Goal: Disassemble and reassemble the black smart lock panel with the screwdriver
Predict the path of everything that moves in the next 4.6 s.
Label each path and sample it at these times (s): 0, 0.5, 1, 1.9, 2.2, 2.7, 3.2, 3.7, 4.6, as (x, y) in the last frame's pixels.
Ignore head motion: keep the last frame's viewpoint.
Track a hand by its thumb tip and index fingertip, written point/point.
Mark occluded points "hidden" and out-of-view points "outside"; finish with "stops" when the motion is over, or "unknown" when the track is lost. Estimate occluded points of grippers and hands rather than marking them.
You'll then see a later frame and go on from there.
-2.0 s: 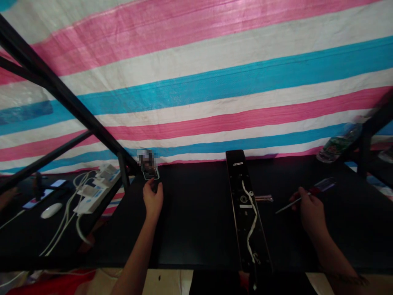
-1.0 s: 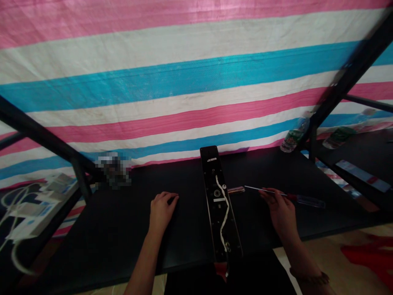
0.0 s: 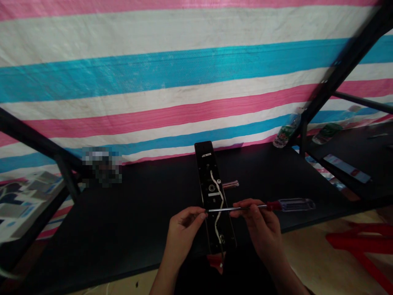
screwdriver with clear purple and red handle: (267, 206) (267, 209) (272, 213) (269, 261) (242, 211) (234, 201) (217, 183) (230, 192) (228, 196)
left hand: (206, 214)/(205, 213) (203, 214)/(203, 214) (199, 222)/(197, 222) (204, 210)/(206, 206) (208, 208)/(202, 197) (209, 210)/(203, 197) (209, 210)/(203, 197) (206, 190)/(202, 182) (205, 190)/(203, 184)
right hand: (251, 206)/(241, 207) (248, 209)/(234, 215) (251, 215)/(240, 216) (238, 245)/(229, 232) (227, 202)/(218, 201) (219, 196)/(214, 198) (210, 188)/(203, 191) (217, 193)/(209, 192) (213, 195)/(208, 197)

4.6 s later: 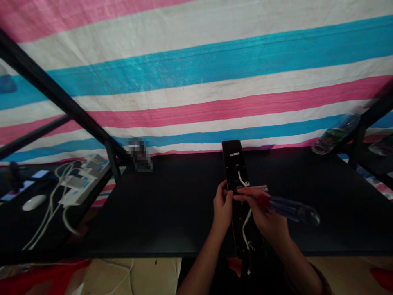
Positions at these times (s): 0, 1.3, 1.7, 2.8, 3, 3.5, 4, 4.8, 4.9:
screwdriver with clear purple and red handle: (263, 200) (258, 201) (261, 202) (252, 189) (251, 195) (256, 196) (258, 194) stops
right hand: (244, 197)/(238, 197) (242, 198)/(240, 198) (243, 196)/(243, 198) (241, 192)/(242, 187) (240, 192)/(243, 195) (241, 194)/(238, 193) stops

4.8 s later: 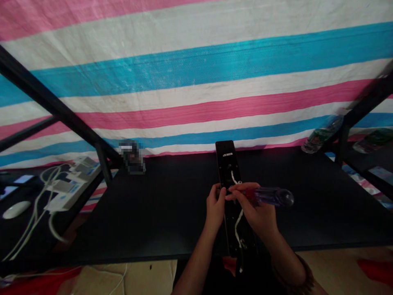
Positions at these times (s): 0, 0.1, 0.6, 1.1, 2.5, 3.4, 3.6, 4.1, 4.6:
screwdriver with clear purple and red handle: (250, 193) (249, 191) (257, 191) (277, 202) (275, 186) (270, 186) stops
right hand: (234, 192)/(233, 191) (236, 193)/(231, 191) (241, 192)/(236, 192) (254, 196)/(255, 196) (267, 182)/(263, 190) (263, 182)/(261, 181) stops

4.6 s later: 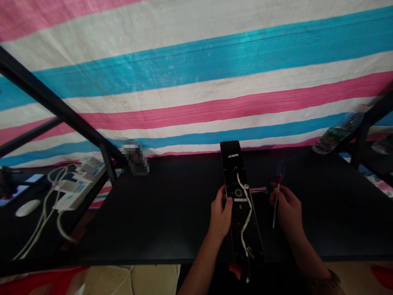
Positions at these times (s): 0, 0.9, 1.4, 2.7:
screwdriver with clear purple and red handle: (278, 188) (297, 186) (270, 195) (275, 201)
right hand: (273, 188)/(271, 185) (277, 187)/(271, 186) (255, 195)/(248, 197) (259, 201)/(250, 201)

